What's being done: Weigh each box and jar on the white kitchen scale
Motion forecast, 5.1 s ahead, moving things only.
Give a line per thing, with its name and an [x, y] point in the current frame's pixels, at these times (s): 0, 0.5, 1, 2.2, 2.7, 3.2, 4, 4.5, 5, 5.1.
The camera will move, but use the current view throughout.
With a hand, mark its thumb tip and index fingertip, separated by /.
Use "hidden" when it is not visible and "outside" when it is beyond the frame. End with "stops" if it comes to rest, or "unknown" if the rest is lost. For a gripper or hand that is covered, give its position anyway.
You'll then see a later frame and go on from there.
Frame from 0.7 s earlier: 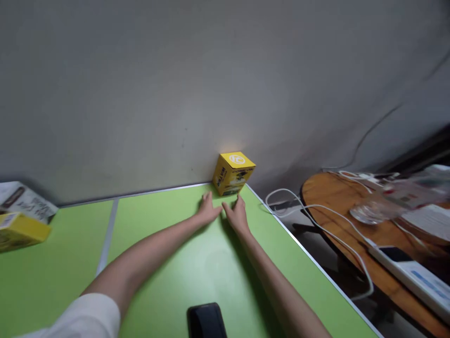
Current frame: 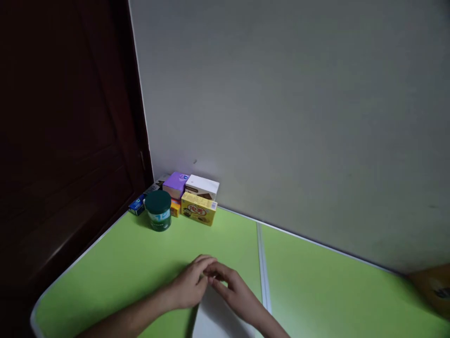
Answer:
flat yellow snack box: [199, 208] [201, 209] [226, 272] [220, 303] [382, 312] [411, 266] [404, 268] stops
white Super Meal box: [202, 188] [202, 188] [202, 188] [202, 188] [202, 188] [202, 188] [202, 188] [204, 193] [209, 195] [215, 200]
left hand: [206, 277]/[217, 258] [189, 218]/[195, 205] [194, 269]/[197, 242] [186, 308]/[191, 267] [356, 318]/[340, 286] [384, 269]/[374, 253] [335, 279]/[339, 267] [200, 201]/[203, 188] [196, 197]/[196, 183] [198, 202]/[197, 185]
right hand: [210, 275]/[201, 270] [209, 214]/[213, 209] [249, 289]/[249, 268] outside/[259, 315] outside [422, 296]/outside [355, 284]/[345, 270] [213, 206]/[223, 191] [210, 200]/[217, 188] [216, 207]/[225, 192]

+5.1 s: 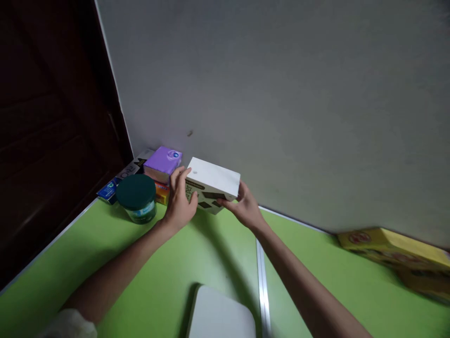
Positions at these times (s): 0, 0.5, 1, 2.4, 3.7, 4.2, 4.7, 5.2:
white Super Meal box: [212, 185] outside outside outside outside outside stops
left hand: [192, 193]/[191, 169] outside/[214, 290] outside/[200, 294] outside outside outside [179, 269]/[176, 234] [135, 219]/[124, 191]
right hand: [217, 200]/[227, 176] outside/[295, 337] outside outside outside outside [195, 290]/[190, 263] [134, 223]/[152, 187]

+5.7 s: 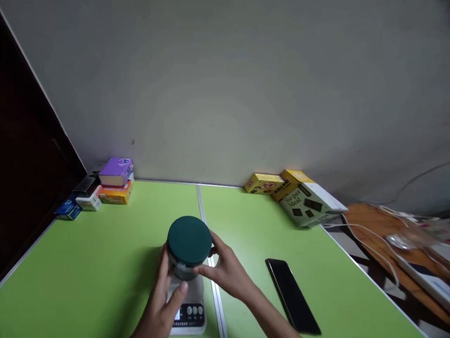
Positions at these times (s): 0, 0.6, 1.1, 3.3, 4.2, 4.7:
green jar with dark green lid: [189, 247] [187, 252] [186, 251] hidden hidden [337, 231]
purple tissue pack: [117, 171] [117, 171] [117, 171] [117, 171] [137, 180] [183, 263]
left hand: [181, 277]/[168, 243] [127, 268]/[136, 242] [152, 262]/[159, 241] [204, 244]/[209, 232] [123, 188]/[121, 180] [166, 291]/[162, 264]
right hand: [192, 265]/[197, 225] [209, 279]/[214, 239] [189, 280]/[199, 234] unknown

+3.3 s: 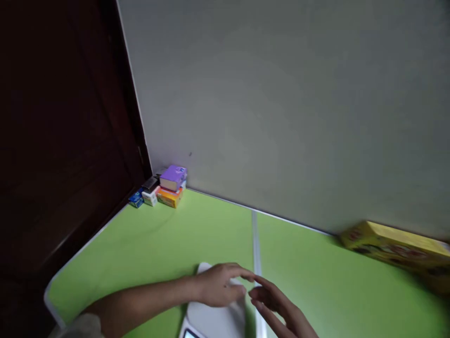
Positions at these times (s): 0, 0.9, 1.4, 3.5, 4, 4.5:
purple tissue pack: [173, 177] [189, 189] [217, 297] outside outside outside
left hand: [247, 288]/[259, 276] [175, 193]/[175, 185] [191, 315]/[194, 283] outside outside outside

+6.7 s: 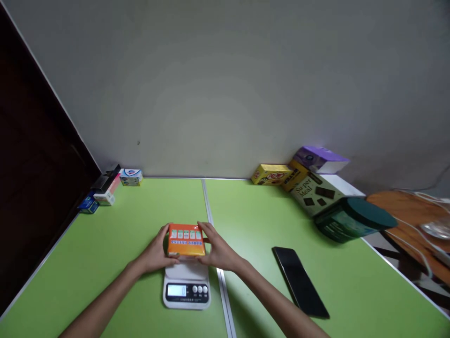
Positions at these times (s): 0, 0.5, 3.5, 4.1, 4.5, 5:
small orange box: [186, 241] [287, 188] stops
white and blue soap box: [130, 174] [130, 174] [130, 174] [130, 174] [135, 176] [169, 213]
left hand: [176, 262]/[169, 222] [156, 258]/[146, 217] [292, 193]/[288, 192] [166, 202]/[170, 193] [136, 188]/[138, 176] [159, 221]/[164, 202]
right hand: [196, 261]/[194, 220] [215, 251]/[218, 219] [294, 198]/[286, 197] [169, 202]/[167, 199] [139, 181]/[138, 175] [176, 218]/[176, 208]

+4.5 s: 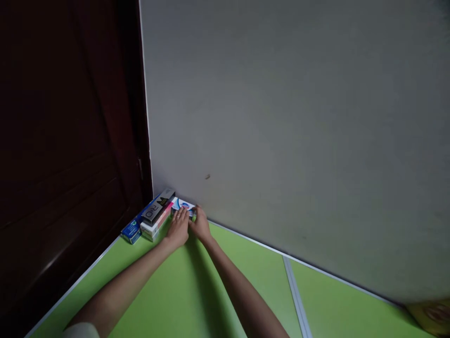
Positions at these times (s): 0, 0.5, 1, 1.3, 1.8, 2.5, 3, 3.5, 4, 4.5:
white and blue soap box: [184, 207] [237, 326] outside outside outside outside outside outside hidden hidden
left hand: [183, 229]/[189, 212] outside/[229, 295] outside outside outside unknown
right hand: [188, 219]/[189, 210] outside/[256, 331] outside outside outside outside outside outside [228, 274]/[224, 251] [188, 223]/[190, 207]

